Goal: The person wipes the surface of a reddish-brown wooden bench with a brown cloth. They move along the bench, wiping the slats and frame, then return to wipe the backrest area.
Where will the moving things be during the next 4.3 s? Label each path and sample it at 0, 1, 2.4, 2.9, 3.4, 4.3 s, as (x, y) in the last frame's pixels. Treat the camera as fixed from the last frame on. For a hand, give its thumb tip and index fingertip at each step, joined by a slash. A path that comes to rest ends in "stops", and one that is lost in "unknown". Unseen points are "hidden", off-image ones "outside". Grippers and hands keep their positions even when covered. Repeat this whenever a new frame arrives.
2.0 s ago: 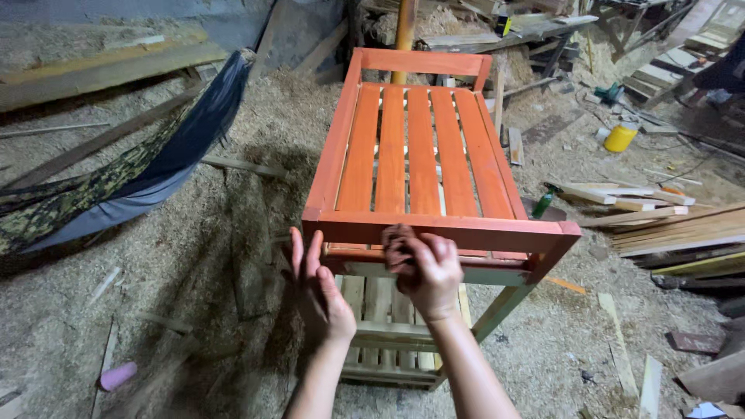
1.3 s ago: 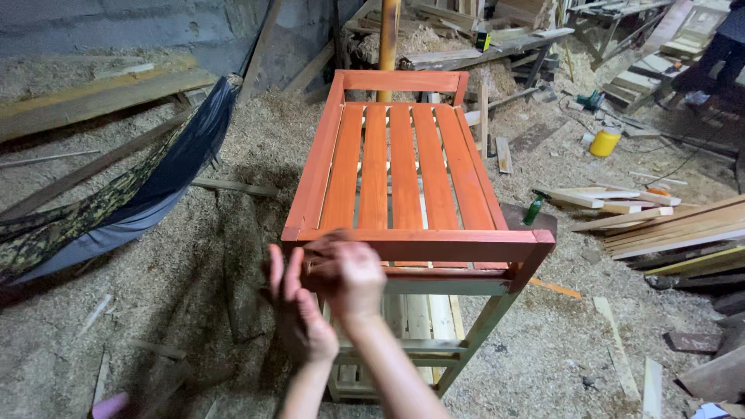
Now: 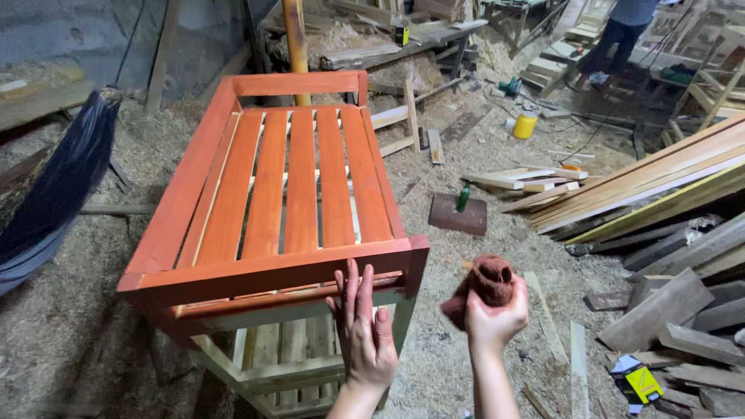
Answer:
brown cloth: (482, 287) (235, 286) (238, 272) (399, 254) (416, 289) (319, 296)
left hand: (381, 309)/(367, 268) (143, 333)/(125, 297) (166, 299)/(172, 250) (347, 288)/(338, 251) (337, 299)/(314, 263) (302, 316)/(279, 276)
right hand: (474, 281)/(500, 270) (223, 297)/(243, 274) (254, 272)/(245, 250) (409, 264)/(402, 231) (414, 299)/(424, 270) (307, 311)/(326, 279)

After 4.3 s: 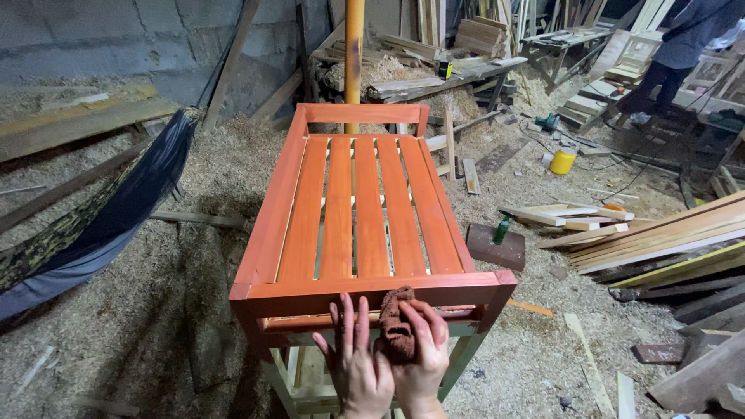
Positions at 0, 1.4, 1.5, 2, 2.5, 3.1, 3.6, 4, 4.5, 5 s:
brown cloth: (398, 322) (391, 208) (386, 207) (378, 175) (376, 146) (378, 202) (379, 205) (381, 187) (383, 181) (380, 158)
left hand: (378, 340)/(359, 299) (359, 171)/(352, 147) (358, 166)/(350, 141) (354, 183)/(345, 147) (360, 215)/(352, 188) (364, 223)/(355, 194) (362, 214)/(352, 190) (362, 182)/(351, 154) (362, 178)/(351, 152) (364, 150)/(361, 147)
right hand: (384, 335)/(407, 306) (391, 215)/(398, 189) (385, 217)/(390, 192) (379, 188)/(383, 162) (378, 164)/(382, 135) (382, 217)/(381, 195) (383, 219)/(383, 198) (384, 201)/(385, 178) (386, 195)/(387, 173) (381, 139)/(381, 138)

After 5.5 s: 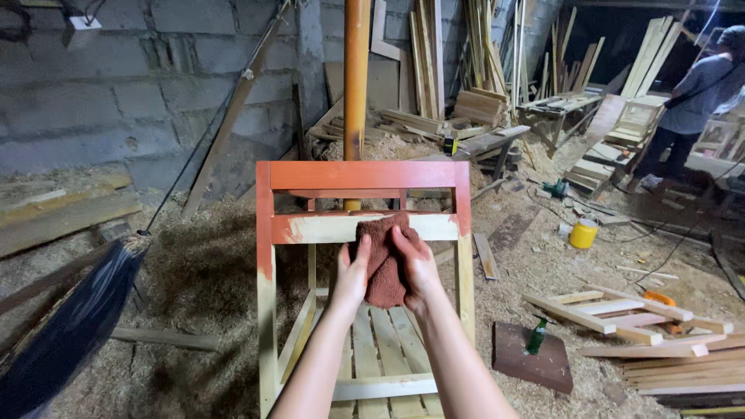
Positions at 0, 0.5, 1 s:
brown cloth: (384, 258) (379, 244) (301, 175)
left hand: (365, 239)/(366, 237) (360, 229)/(351, 229) (286, 224)/(272, 184)
right hand: (397, 230)/(387, 228) (369, 235)/(374, 225) (302, 193)/(321, 167)

